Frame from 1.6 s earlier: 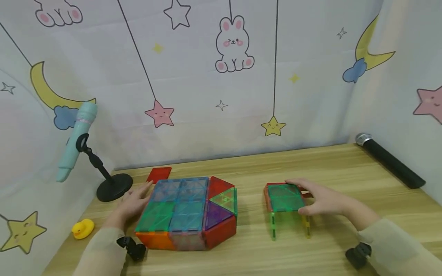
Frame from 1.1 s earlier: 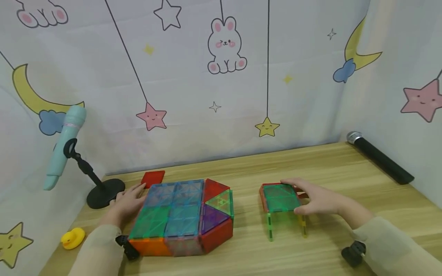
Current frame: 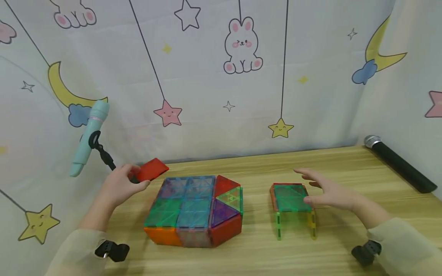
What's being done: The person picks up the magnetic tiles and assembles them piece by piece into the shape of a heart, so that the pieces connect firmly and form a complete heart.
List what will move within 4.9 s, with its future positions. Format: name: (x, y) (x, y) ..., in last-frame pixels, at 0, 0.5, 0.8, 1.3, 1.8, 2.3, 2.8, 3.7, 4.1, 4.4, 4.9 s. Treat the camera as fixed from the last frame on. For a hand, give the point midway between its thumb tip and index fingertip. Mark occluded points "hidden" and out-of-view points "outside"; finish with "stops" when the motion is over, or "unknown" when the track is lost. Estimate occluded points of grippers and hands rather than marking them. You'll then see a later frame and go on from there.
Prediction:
red square magnetic tile: (151, 170) (238, 183) (269, 197) (291, 217) (299, 229) (297, 227) (296, 226) (288, 232) (295, 231) (296, 231) (288, 224)
small trapezoid magnetic tile assembly: (292, 204) (292, 204) (292, 204) (292, 204) (292, 204) (292, 204) (292, 204) (292, 217) (319, 228) (319, 228) (310, 223)
left hand: (145, 177) (227, 185) (254, 200) (274, 202) (283, 215) (276, 212) (181, 182) (273, 212) (294, 222) (295, 219) (288, 215)
right hand: (293, 183) (269, 173) (275, 181) (295, 199) (306, 215) (306, 213) (293, 202) (291, 198) (308, 205) (313, 212) (309, 208)

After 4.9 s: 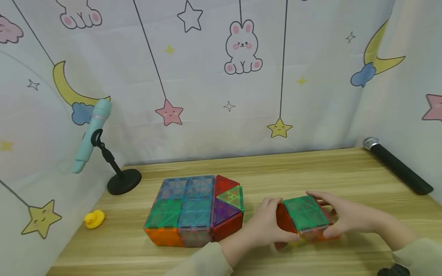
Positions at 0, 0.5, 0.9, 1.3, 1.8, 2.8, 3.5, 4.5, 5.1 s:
red square magnetic tile: (285, 223) (287, 219) (287, 231) (286, 227) (284, 225) (285, 217) (282, 201) hidden hidden
small trapezoid magnetic tile assembly: (306, 220) (306, 215) (305, 219) (302, 214) (297, 208) (289, 197) (280, 183) (249, 172) (233, 178)
large multicolored magnetic tile assembly: (195, 209) (195, 209) (195, 209) (195, 209) (195, 209) (195, 209) (204, 214) (238, 225) (238, 225)
left hand: (286, 214) (288, 214) (280, 200) (282, 201) (278, 199) (194, 172) (179, 183) (204, 183) (209, 179)
right hand: (307, 208) (310, 195) (312, 198) (310, 195) (305, 191) (296, 191) (282, 175) (258, 167) (242, 171)

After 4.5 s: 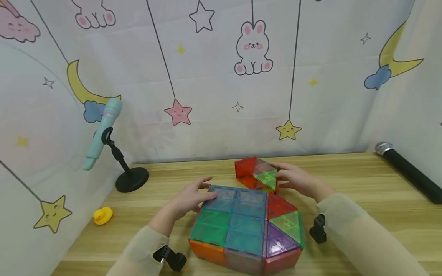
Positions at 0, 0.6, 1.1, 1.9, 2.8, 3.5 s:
small trapezoid magnetic tile assembly: (257, 174) (241, 180) (240, 180) (232, 178) (221, 179) hidden
large multicolored magnetic tile assembly: (246, 228) (246, 228) (246, 228) (247, 220) (250, 215) hidden
right hand: (266, 169) (250, 172) (269, 200) (273, 215) (278, 198) unknown

